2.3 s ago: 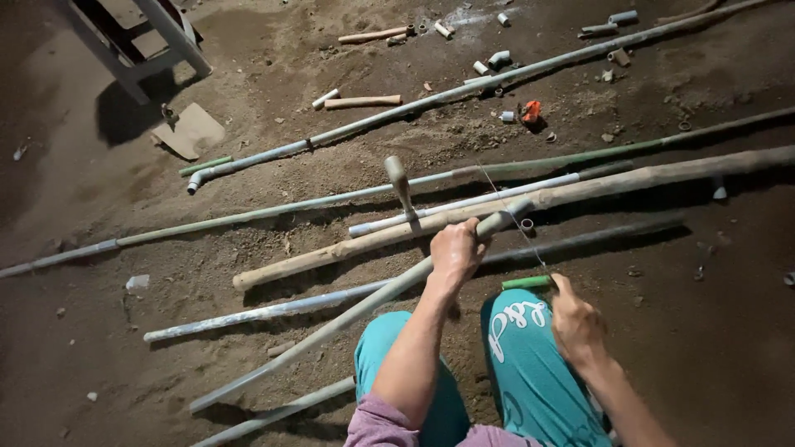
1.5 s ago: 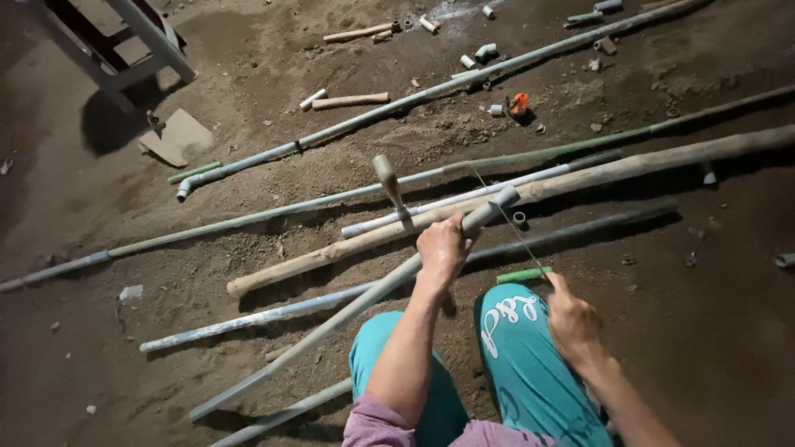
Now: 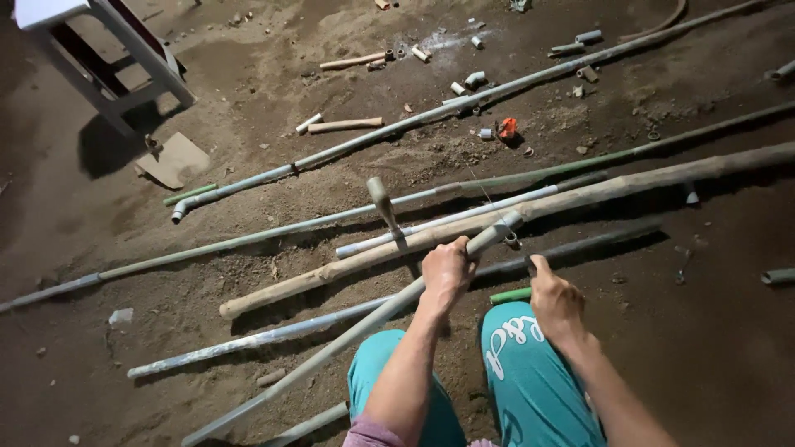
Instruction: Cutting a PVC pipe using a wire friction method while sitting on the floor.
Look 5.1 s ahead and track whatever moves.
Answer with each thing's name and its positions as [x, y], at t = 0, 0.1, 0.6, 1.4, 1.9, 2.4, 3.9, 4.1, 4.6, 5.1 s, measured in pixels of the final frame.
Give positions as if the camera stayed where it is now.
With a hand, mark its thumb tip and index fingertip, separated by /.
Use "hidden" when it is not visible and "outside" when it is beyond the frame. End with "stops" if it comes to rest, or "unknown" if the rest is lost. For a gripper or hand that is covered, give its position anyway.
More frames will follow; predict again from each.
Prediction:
thin saw blade with dark handle: [502, 219] [503, 224] [514, 242] [511, 235] [523, 247] [524, 244] [516, 228] [520, 234] [510, 219] [507, 215]
right hand: [541, 282]/[531, 261] [544, 290]/[536, 269] [559, 316]/[549, 290] [554, 301]/[544, 278] [568, 315]/[561, 289] [558, 311]/[551, 283] [558, 296]/[548, 271] [561, 303]/[552, 278] [551, 293]/[542, 270] [547, 283]/[537, 262]

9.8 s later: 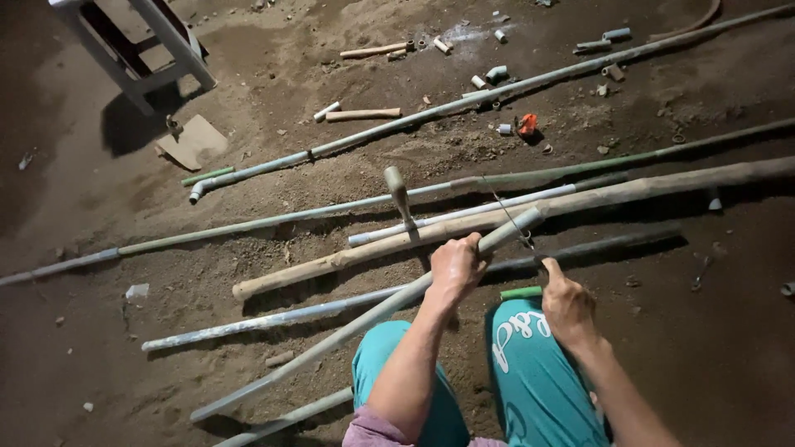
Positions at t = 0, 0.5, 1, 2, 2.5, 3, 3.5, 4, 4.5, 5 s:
thin saw blade with dark handle: [513, 220] [515, 227] [524, 236] [523, 226] [520, 217] [522, 223] [528, 234] [525, 231] [521, 218] [518, 215]
right hand: [557, 290]/[545, 267] [558, 295]/[545, 271] [563, 308]/[552, 283] [557, 299]/[548, 271] [559, 289]/[547, 265] [558, 293]/[546, 270] [563, 305]/[555, 279] [565, 304]/[553, 275] [558, 287]/[548, 262] [558, 286]/[545, 262]

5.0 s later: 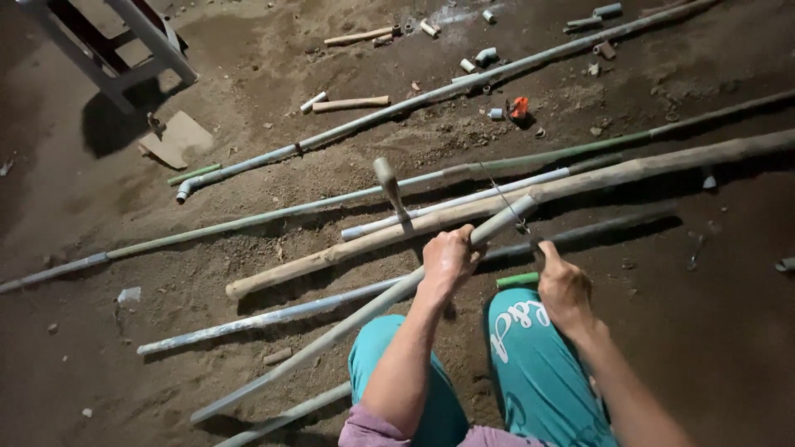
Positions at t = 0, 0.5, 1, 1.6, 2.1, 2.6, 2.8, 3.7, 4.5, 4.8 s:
long bent gray PVC pipe: [369, 310] [368, 309] [367, 312] [363, 296] [353, 307] [362, 310] [363, 304] [352, 304] [350, 310] [356, 300]
thin saw blade with dark handle: [509, 205] [512, 216] [517, 226] [532, 195] [500, 152] [502, 154] [500, 139] [498, 187] [487, 194] [494, 191]
left hand: [476, 255]/[469, 246] [475, 255]/[469, 243] [474, 253]/[467, 241] [467, 232]/[462, 215] [480, 216]/[473, 204] [492, 216]/[485, 200] [493, 215]/[485, 200] [464, 221]/[457, 210] [458, 233]/[459, 226] [460, 238]/[459, 224]
right hand: [552, 274]/[538, 250] [554, 289]/[542, 260] [559, 295]/[548, 268] [558, 266]/[550, 250] [551, 220]/[549, 211] [554, 213]/[557, 212] [553, 204]/[557, 202] [531, 227]/[530, 227] [529, 241]/[517, 229] [532, 237]/[522, 232]

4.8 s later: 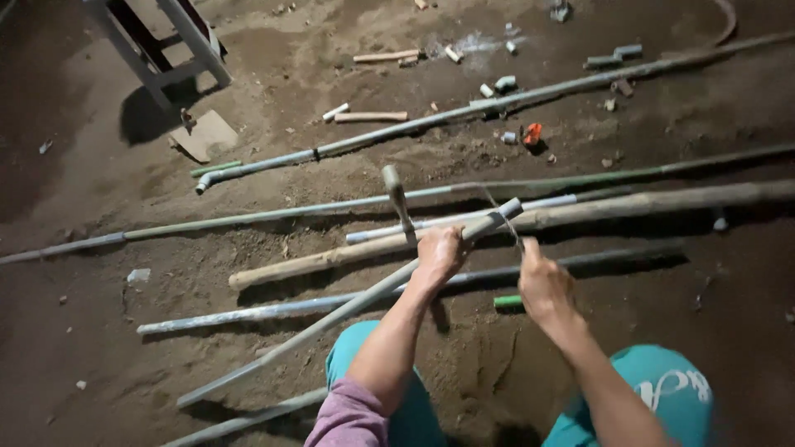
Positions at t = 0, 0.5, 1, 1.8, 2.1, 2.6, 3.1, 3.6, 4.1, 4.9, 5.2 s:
right hand: [532, 259]/[523, 253] [524, 253]/[517, 248] [534, 264]/[527, 261] [546, 276]/[539, 271] [542, 260]/[533, 255] [538, 259]/[531, 254] [544, 277]/[537, 270] [544, 280]/[537, 274] [541, 273]/[535, 272] [549, 280]/[541, 280] [550, 287]/[543, 282]

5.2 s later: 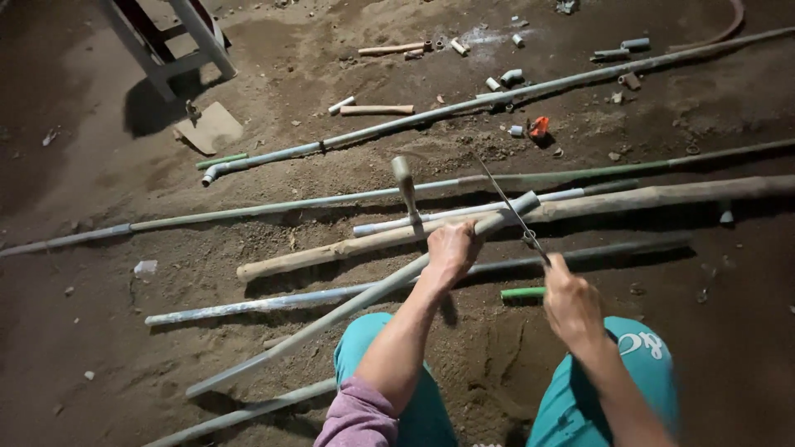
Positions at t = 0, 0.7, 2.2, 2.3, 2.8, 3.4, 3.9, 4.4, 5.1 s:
thin saw blade with dark handle: [511, 206] [500, 197] [494, 202] [497, 218] [495, 210] [490, 187] [492, 197] [499, 208] [488, 191]
left hand: [475, 238]/[476, 230] [474, 247]/[475, 237] [469, 240]/[466, 236] stops
right hand: [553, 275]/[546, 270] [538, 258]/[531, 252] [535, 265]/[529, 251] [540, 281]/[533, 267] [537, 272]/[529, 259] [532, 257]/[523, 239] [539, 261]/[530, 247] [540, 275]/[530, 261] [530, 265]/[523, 245]

